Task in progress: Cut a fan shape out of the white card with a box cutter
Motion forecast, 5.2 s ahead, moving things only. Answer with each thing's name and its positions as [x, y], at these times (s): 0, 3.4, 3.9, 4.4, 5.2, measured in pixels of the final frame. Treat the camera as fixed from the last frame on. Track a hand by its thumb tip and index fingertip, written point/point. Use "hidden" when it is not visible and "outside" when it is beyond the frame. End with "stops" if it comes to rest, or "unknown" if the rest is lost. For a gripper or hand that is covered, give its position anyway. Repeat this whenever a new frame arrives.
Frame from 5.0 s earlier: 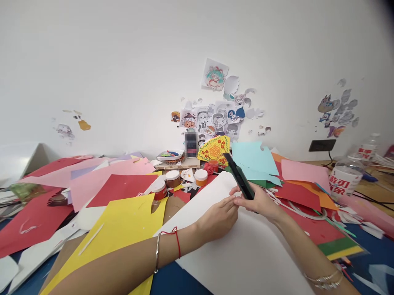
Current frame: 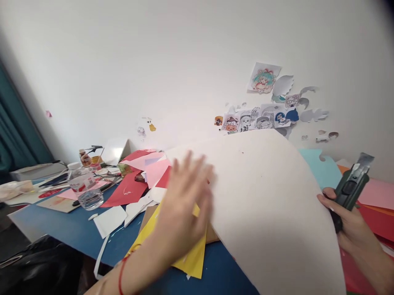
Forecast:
dark green box cutter: hidden hidden hidden [318, 186] [307, 142]
white fan-shaped card: [265, 205] [242, 161] [163, 121] [197, 120] [242, 116]
left hand: [205, 192]/[215, 170] [197, 153]/[199, 160] [181, 146]/[179, 142] [205, 158]/[202, 148] [270, 151]/[284, 141]

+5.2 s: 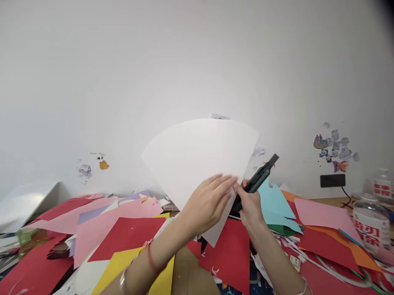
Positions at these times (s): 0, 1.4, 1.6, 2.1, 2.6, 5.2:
dark green box cutter: [255, 182] [246, 186] [244, 186] [240, 187] [254, 189] outside
white fan-shaped card: [202, 164] [193, 190] [189, 188] [190, 199] [203, 176] hidden
left hand: [230, 195]/[239, 184] outside/[279, 282] [246, 289]/[263, 258] [146, 154]/[141, 142] outside/[221, 292] unknown
right hand: [234, 180]/[245, 188] [222, 192]/[234, 196] [220, 192]/[233, 197] [218, 192]/[231, 197] [232, 185]/[241, 192] outside

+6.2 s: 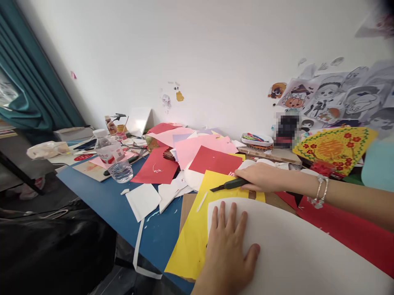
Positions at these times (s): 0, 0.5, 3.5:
dark green box cutter: [235, 184] [226, 188] hidden
right hand: [242, 186]/[241, 182] [233, 189]/[228, 184] unknown

